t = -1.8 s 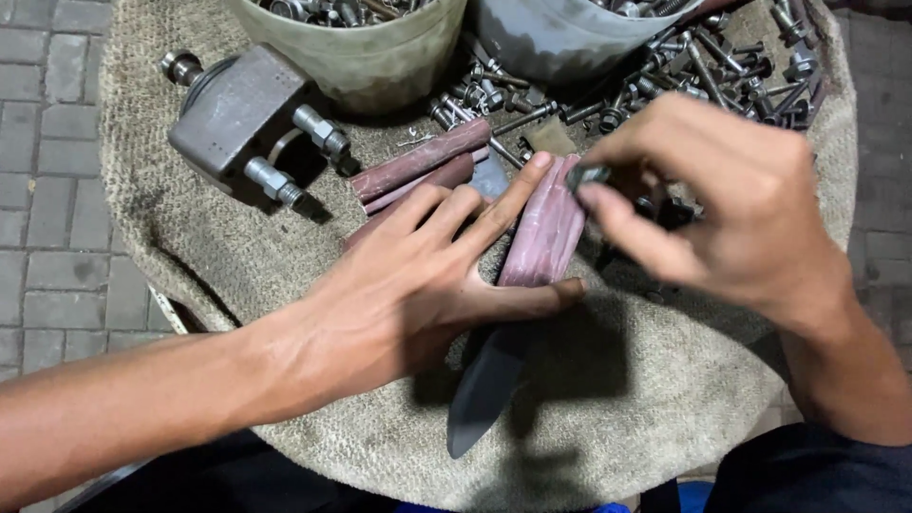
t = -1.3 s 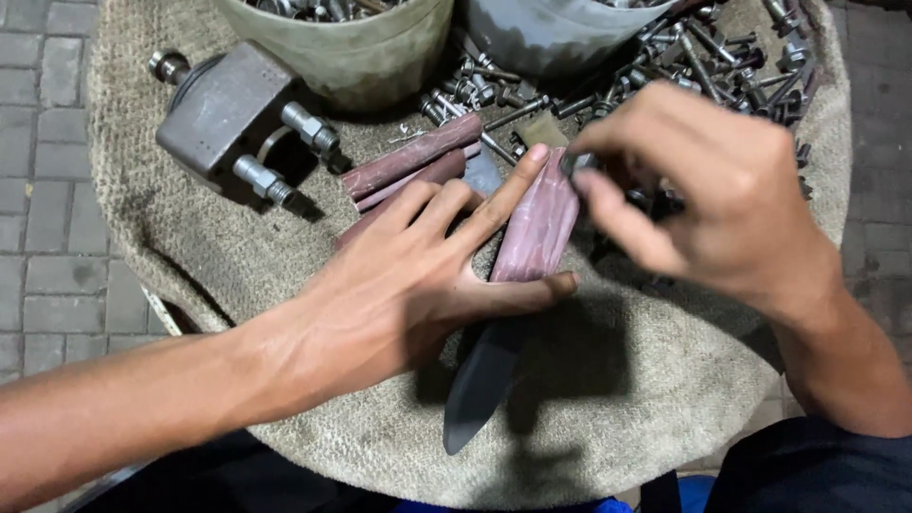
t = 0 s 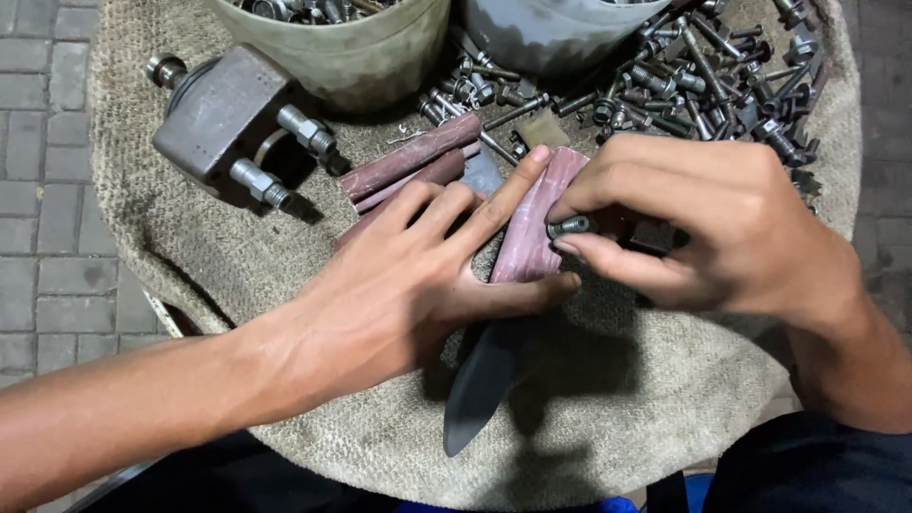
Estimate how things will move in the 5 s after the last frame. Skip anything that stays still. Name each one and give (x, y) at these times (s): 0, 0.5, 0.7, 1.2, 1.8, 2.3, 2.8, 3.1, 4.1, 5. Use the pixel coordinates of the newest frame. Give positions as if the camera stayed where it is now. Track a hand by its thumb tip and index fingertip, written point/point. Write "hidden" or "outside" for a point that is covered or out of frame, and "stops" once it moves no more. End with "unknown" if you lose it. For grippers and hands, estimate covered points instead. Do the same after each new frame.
short dark metal bolt: (567, 227) (559, 213) (554, 227) (560, 233) (558, 217) (555, 221) (564, 239) (568, 219) (546, 269) (556, 258)
left hand: (486, 303)/(575, 287) (459, 279)/(577, 284) (445, 262)/(593, 285) (430, 262)/(578, 291) (448, 258)/(585, 291) (453, 276)/(573, 291) (452, 283)/(574, 294) (474, 299)/(559, 294) (480, 307)/(557, 296) (494, 309)/(555, 296)
right hand: (559, 240)/(566, 208) (550, 222)/(562, 200) (551, 250)/(555, 222) (554, 255)/(559, 227) (559, 221)/(556, 202) (576, 213)/(557, 195) (575, 227)/(553, 227) (579, 226)/(559, 213) (556, 282)/(540, 265) (577, 254)/(565, 275)

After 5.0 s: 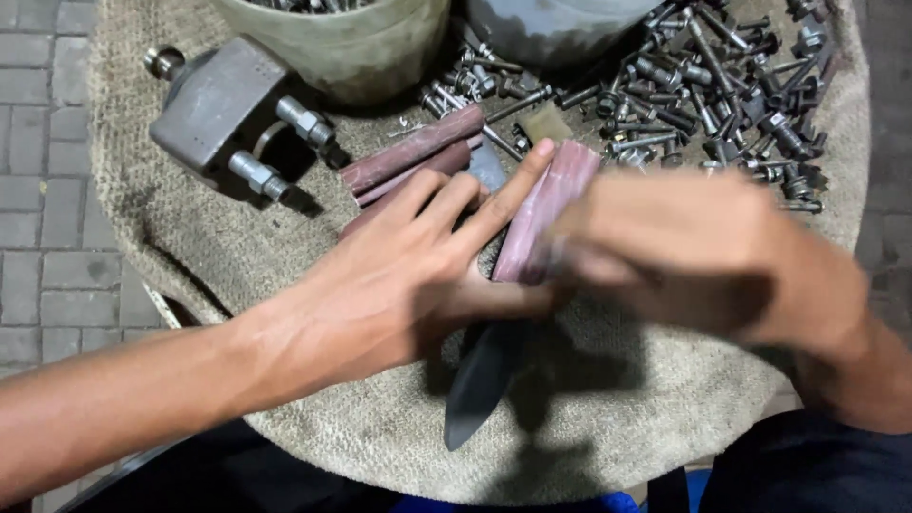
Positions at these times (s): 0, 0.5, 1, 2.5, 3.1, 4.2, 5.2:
short dark metal bolt: (556, 254) (561, 246) (578, 212) (578, 231) (578, 169) hidden (650, 203)
left hand: (494, 305)/(555, 292) (464, 282)/(557, 302) (469, 284)/(571, 298) (464, 280)/(568, 290) (483, 296)/(568, 297) (470, 280)/(570, 297) (512, 330)/(563, 293)
right hand: (576, 250)/(565, 270) (566, 259)/(559, 231) (574, 217)/(607, 214) (585, 234)/(593, 232) (572, 176)/(586, 149) (616, 175)/(563, 174) (685, 199)/(712, 173)

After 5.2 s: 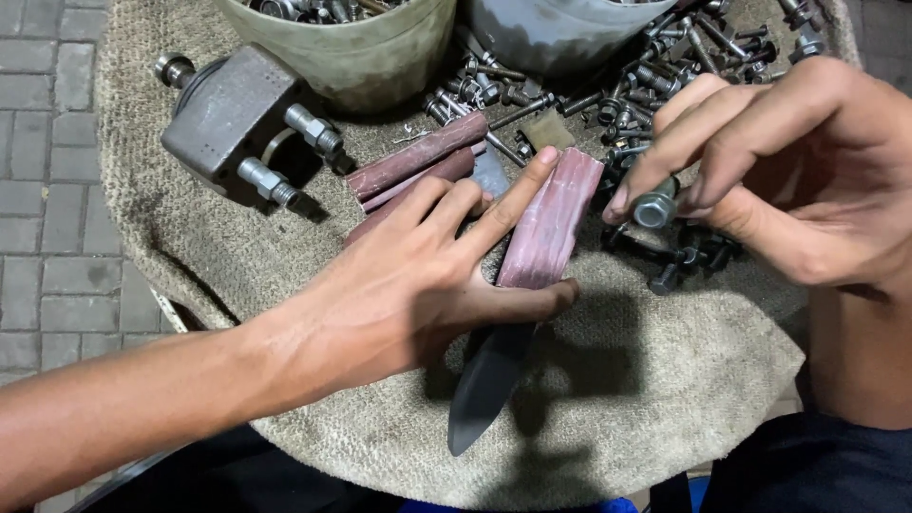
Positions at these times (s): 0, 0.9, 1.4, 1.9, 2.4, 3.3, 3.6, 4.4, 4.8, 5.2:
short dark metal bolt: (656, 207) (643, 163) (627, 181) hidden hidden (661, 289) (644, 302) (622, 213) (607, 196) (607, 186)
wide pink sandpaper sheet: (550, 219) (554, 227) (554, 227) (554, 227) (554, 227) (513, 376) (509, 390) stops
small grey sandpaper piece: (490, 172) (490, 172) (490, 172) (490, 172) (529, 187) (575, 194) (575, 214) (564, 230) (554, 146) (562, 114)
curled pink sandpaper roll: (419, 160) (463, 128) (438, 101) (416, 125) stops
left hand: (518, 333)/(570, 296) (455, 197)/(474, 161) (418, 190)/(444, 139) (437, 203)/(429, 175) (506, 185)/(504, 191) (530, 232)/(524, 203) (541, 248)/(541, 218) (521, 253)/(530, 244) (507, 154)/(487, 157) (500, 137)/(502, 140)
right hand: (691, 203)/(717, 177) (658, 144)/(655, 143) (643, 157)/(632, 163) (632, 178)/(600, 140) (631, 187)/(611, 171) (640, 310)/(578, 312) (626, 320)/(581, 323) (607, 224)/(611, 208) (604, 207)/(619, 174) (622, 184)/(623, 163)

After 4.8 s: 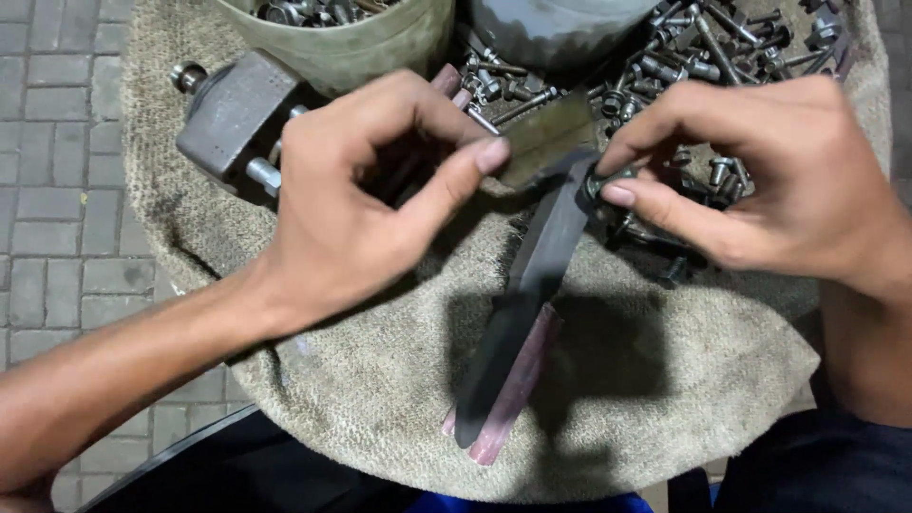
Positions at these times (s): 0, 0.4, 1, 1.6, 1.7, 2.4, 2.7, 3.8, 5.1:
short dark metal bolt: (604, 188) (604, 179) (625, 170) (581, 211) (579, 214) (574, 189) (579, 179) (558, 231) (578, 168)
small grey sandpaper piece: (544, 140) (549, 107) (578, 226) (556, 211) (553, 210) (551, 212) (552, 212) (540, 213) (557, 212)
left hand: (495, 149)/(478, 152) (486, 132)/(490, 135) (532, 261)/(536, 245) (526, 235)/(532, 220) (521, 230)/(516, 225) (516, 225)/(513, 225) (511, 221)/(509, 230) (524, 237)/(508, 230) (533, 238)/(516, 239)
right hand: (601, 199)/(616, 166) (619, 176)/(620, 154) (637, 143)/(636, 132) (576, 241)/(583, 200) (588, 235)/(576, 201) (573, 202)/(575, 180) (573, 184)/(584, 162) (560, 238)/(556, 217) (587, 174)/(588, 160)

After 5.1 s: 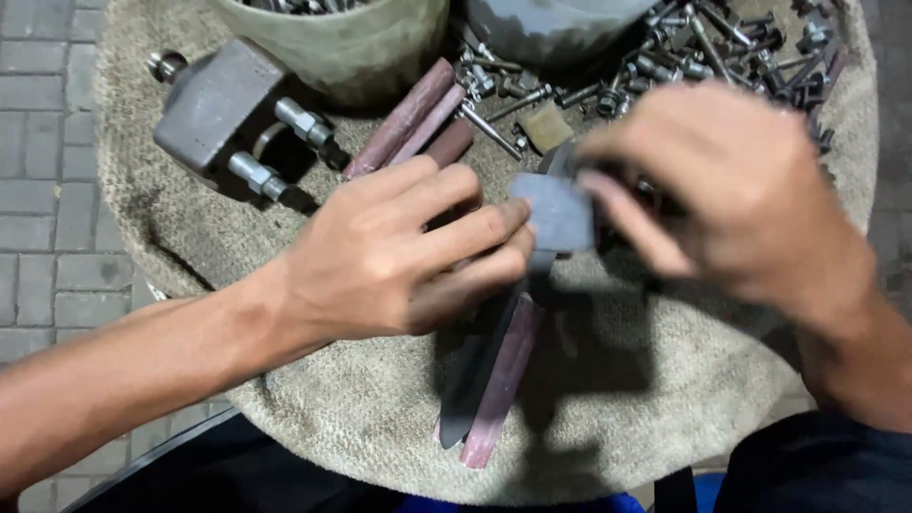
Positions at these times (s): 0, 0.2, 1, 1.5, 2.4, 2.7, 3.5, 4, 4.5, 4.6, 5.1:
short dark metal bolt: (573, 168) (585, 201) (704, 121) (698, 115) (579, 170) (571, 181) (578, 178) (575, 182) (579, 191) (577, 190) (572, 190)
small grey sandpaper piece: (551, 212) (527, 194) (579, 217) (559, 186) (554, 198) (534, 186) (542, 189) (551, 207) stops
dark wire brush: (504, 296) (509, 307) (531, 311) (518, 302) (525, 305) (508, 300) stops
left hand: (527, 239)/(510, 239) (532, 253)/(532, 245) (523, 288)/(586, 269) (519, 276)/(565, 228) (535, 272)/(561, 244) (523, 276)/(531, 261) (511, 240)/(533, 166) (533, 235)/(537, 229) (518, 239)/(534, 235) (521, 241)/(534, 238) (506, 228)/(519, 225)
right hand: (582, 174)/(583, 160) (579, 207)/(594, 176) (713, 81)/(676, 148) (701, 70)/(672, 147) (568, 174)/(585, 159) (560, 192)/(572, 167) (569, 186)/(588, 164) (565, 198)/(577, 168) (572, 201)/(583, 172) (570, 194)/(580, 170) (564, 197)/(561, 179)

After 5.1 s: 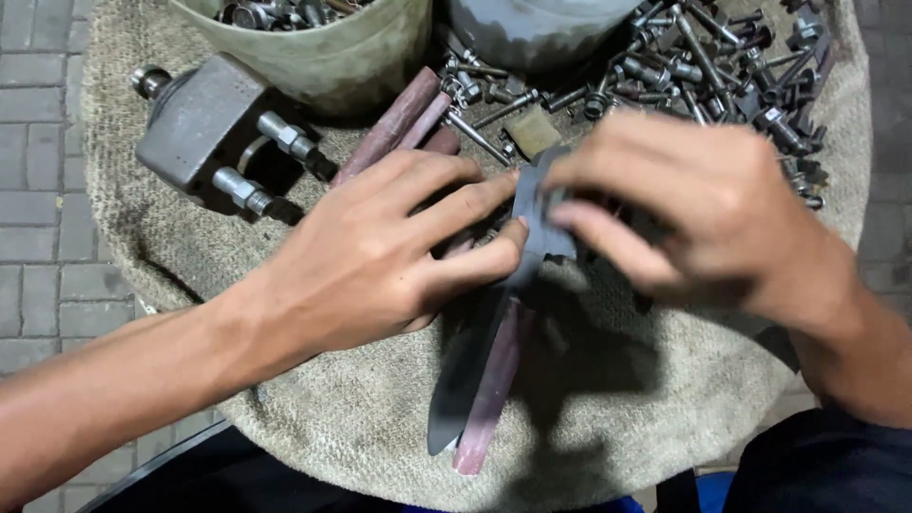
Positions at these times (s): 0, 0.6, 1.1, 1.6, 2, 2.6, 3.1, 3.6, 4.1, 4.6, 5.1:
short dark metal bolt: (556, 201) (555, 222) (546, 237) (532, 226) (555, 167) (538, 248) (543, 242) (543, 226) (542, 208) (525, 212) (532, 201)
small grey sandpaper piece: (542, 217) (540, 226) (530, 223) (530, 237) (536, 226) (526, 226) (526, 225) (524, 235) (518, 227) (513, 232) (525, 238)
left hand: (491, 240)/(503, 237) (466, 242)/(509, 235) (478, 269)/(516, 258) (522, 278)/(501, 247) (507, 263)/(504, 251) (506, 280)/(495, 264) (507, 286)/(496, 265) (492, 260)/(487, 261) (490, 262)/(496, 250) (488, 271)/(497, 249) (492, 270)/(506, 248)
right hand: (549, 208)/(545, 191) (551, 232)/(561, 203) (539, 253)/(543, 226) (527, 241)/(533, 210) (562, 173)/(567, 155) (542, 249)/(538, 231) (546, 250)/(543, 232) (543, 242)/(539, 212) (535, 220)/(551, 197) (524, 219)/(520, 193) (526, 219)/(527, 189)

